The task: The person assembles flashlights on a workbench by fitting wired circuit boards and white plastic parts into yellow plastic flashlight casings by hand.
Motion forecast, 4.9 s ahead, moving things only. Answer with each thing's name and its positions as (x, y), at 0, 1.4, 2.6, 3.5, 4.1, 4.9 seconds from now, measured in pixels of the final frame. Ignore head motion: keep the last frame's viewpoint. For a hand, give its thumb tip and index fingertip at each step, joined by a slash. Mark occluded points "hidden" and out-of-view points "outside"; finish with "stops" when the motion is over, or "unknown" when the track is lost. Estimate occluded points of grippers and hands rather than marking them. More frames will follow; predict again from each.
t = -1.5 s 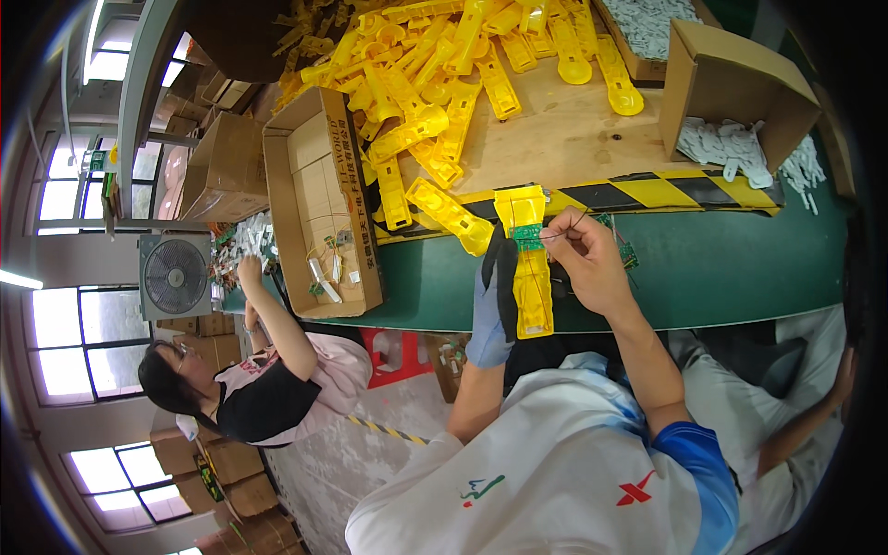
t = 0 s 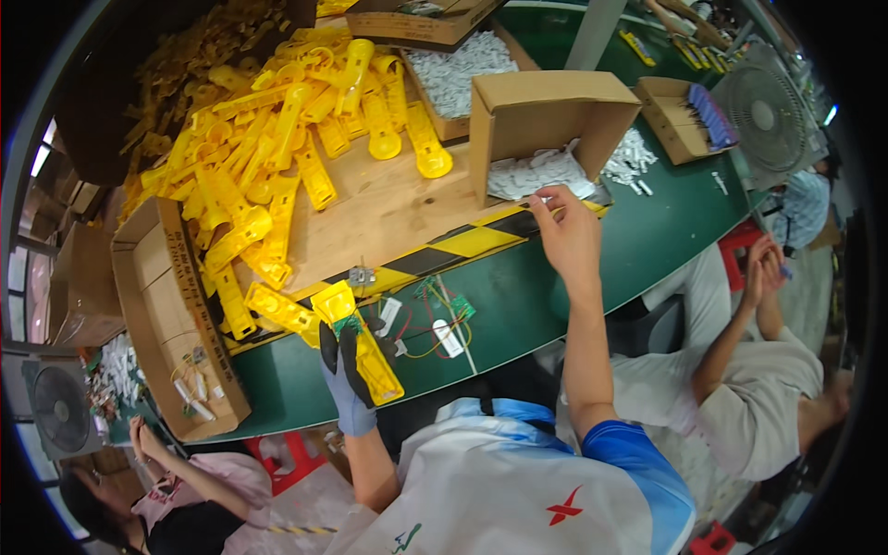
yellow flashlight casing: (359, 343) (403, 329) (412, 323) (425, 319) (433, 304) (470, 294)
wired green circuit board: (347, 326) (384, 311) (397, 307) (412, 302) (416, 287) (450, 280)
small white plastic part: (541, 200) (417, 314) (414, 302) (429, 295) (433, 284) hidden
left hand: (345, 328)/(343, 311) (391, 317)/(382, 299) (397, 313)/(387, 290) (414, 315)/(404, 284) (423, 301)/(414, 281) (464, 314)/(447, 271)
right hand: (535, 201)/(542, 202) (411, 317)/(418, 318) (420, 317)/(412, 292) (432, 312)/(426, 283) (436, 302)/(427, 270) (455, 323)/(460, 260)

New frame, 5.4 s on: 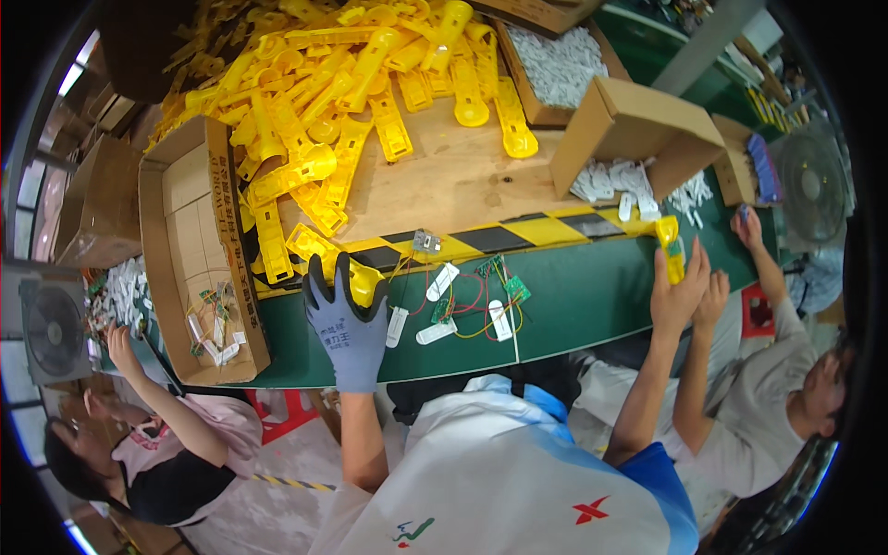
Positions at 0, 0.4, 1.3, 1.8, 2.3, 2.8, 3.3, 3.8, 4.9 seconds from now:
yellow flashlight casing: (673, 254) (740, 319) stops
wired green circuit board: (674, 248) (737, 255) hidden hidden hidden hidden hidden hidden hidden
yellow flashlight casing: (333, 264) (333, 264) (337, 270) (309, 316) (331, 286) (316, 316) (313, 301) (303, 296) (316, 298)
left hand: (369, 289)/(338, 257) (342, 314)/(322, 288) (353, 301)/(332, 273) (324, 316)/(316, 271) (342, 277)/(343, 232) (318, 311)/(283, 298) (346, 307)/(295, 305) (336, 294)/(293, 280) (357, 313)/(321, 302)
right hand: (664, 252)/(690, 237) (668, 539)/outside (648, 524)/outside unknown

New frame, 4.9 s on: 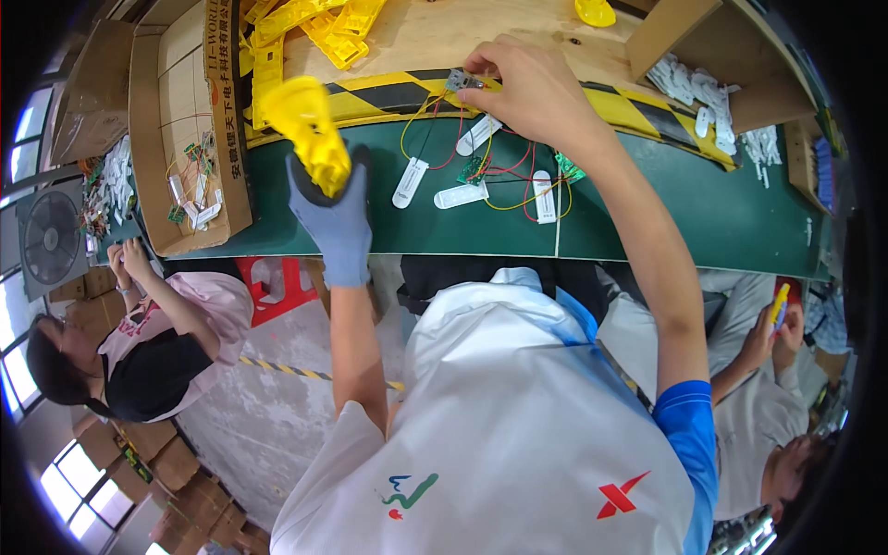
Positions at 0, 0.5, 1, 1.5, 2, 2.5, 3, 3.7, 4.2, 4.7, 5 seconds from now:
yellow flashlight casing: (311, 135) (365, 165) outside hidden outside outside outside outside outside outside outside
wired green circuit board: (463, 80) (466, 71) (527, 7) outside outside outside outside outside outside outside outside
left hand: (361, 162)/(319, 146) (396, 189)/(355, 175) outside unknown
right hand: (470, 90)/(480, 67) (471, 81)/(472, 54) outside outside outside outside outside outside outside outside outside

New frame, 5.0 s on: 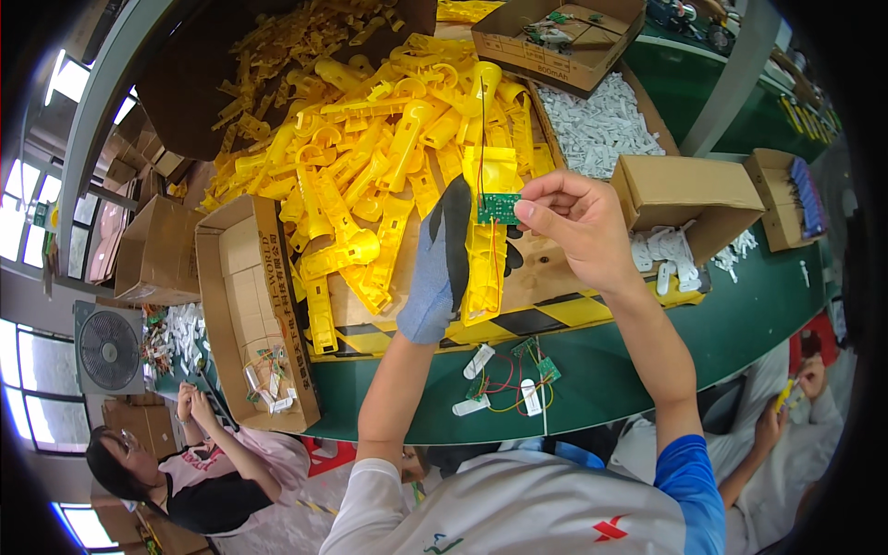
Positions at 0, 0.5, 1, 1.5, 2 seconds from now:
yellow flashlight casing: (487, 237) (490, 237) (490, 238) (484, 247) (487, 259)
left hand: (464, 197)/(493, 197) (472, 199)/(500, 202) (486, 204)/(504, 194) (468, 208)/(495, 201) (474, 214)/(516, 221)
right hand: (522, 209)/(518, 198) (523, 209)/(519, 197) (522, 203)/(517, 192) (516, 233)/(508, 193) (518, 248)/(510, 214)

